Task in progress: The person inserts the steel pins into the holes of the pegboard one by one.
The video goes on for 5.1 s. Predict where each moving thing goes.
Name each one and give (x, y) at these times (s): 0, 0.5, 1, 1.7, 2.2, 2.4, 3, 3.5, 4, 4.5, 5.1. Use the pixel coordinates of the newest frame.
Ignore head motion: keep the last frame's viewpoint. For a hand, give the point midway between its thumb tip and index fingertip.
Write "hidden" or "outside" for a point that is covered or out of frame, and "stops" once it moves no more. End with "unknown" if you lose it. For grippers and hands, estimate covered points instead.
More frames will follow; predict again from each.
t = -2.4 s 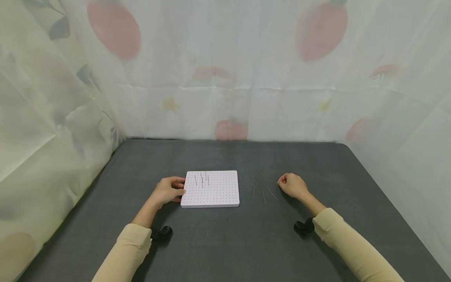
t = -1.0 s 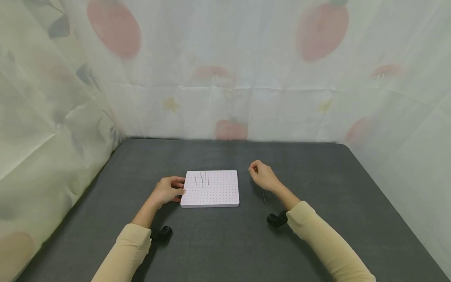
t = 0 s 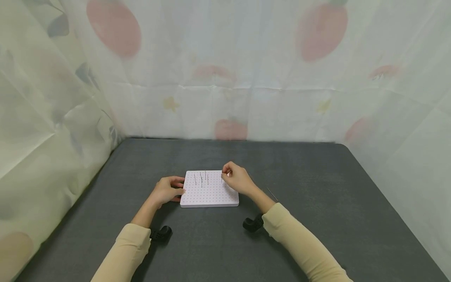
steel pin: (222, 177) (213, 182) (208, 185) stops
right hand: (218, 174) (210, 179) (204, 183) (203, 184) (203, 184) (205, 182) (222, 178) (239, 175) (254, 178) (263, 186) (266, 191)

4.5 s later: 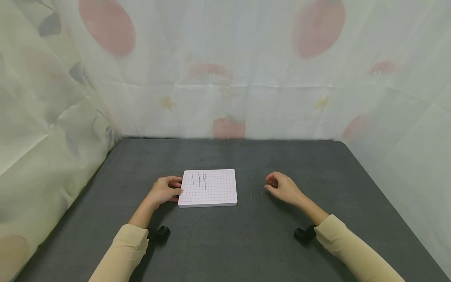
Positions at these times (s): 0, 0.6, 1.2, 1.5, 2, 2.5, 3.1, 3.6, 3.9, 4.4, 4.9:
steel pin: hidden (269, 190) (268, 191) (267, 190) (267, 189) (268, 191) (269, 187) (262, 182) (256, 180) (247, 178) (237, 178)
right hand: (261, 185) (264, 191) (265, 193) (266, 193) (266, 192) (266, 192) (266, 188) (258, 182) (252, 180) (244, 177) (234, 175)

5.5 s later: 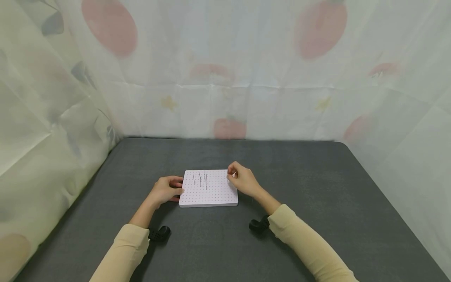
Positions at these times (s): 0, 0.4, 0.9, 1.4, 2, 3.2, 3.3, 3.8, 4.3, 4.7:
steel pin: hidden (220, 177) (213, 176) stops

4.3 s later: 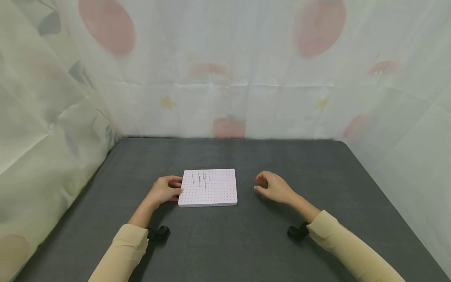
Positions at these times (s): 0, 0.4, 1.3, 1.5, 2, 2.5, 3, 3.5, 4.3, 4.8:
steel pin: (262, 198) (262, 198) (262, 194) (262, 192) (261, 191) (260, 191) (261, 193) (262, 192) (253, 180) (243, 178)
right hand: (251, 186) (256, 192) (259, 193) (260, 192) (258, 193) (259, 195) (259, 194) (258, 193) (248, 180) (239, 176)

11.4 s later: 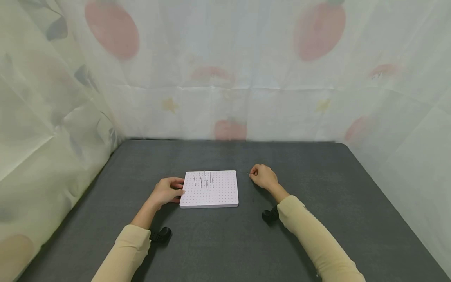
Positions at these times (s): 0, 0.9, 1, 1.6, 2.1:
steel pin: (250, 175) (248, 175) (248, 174) (248, 172) (242, 169)
right hand: (246, 175) (247, 176) (247, 176) (245, 172) (238, 170)

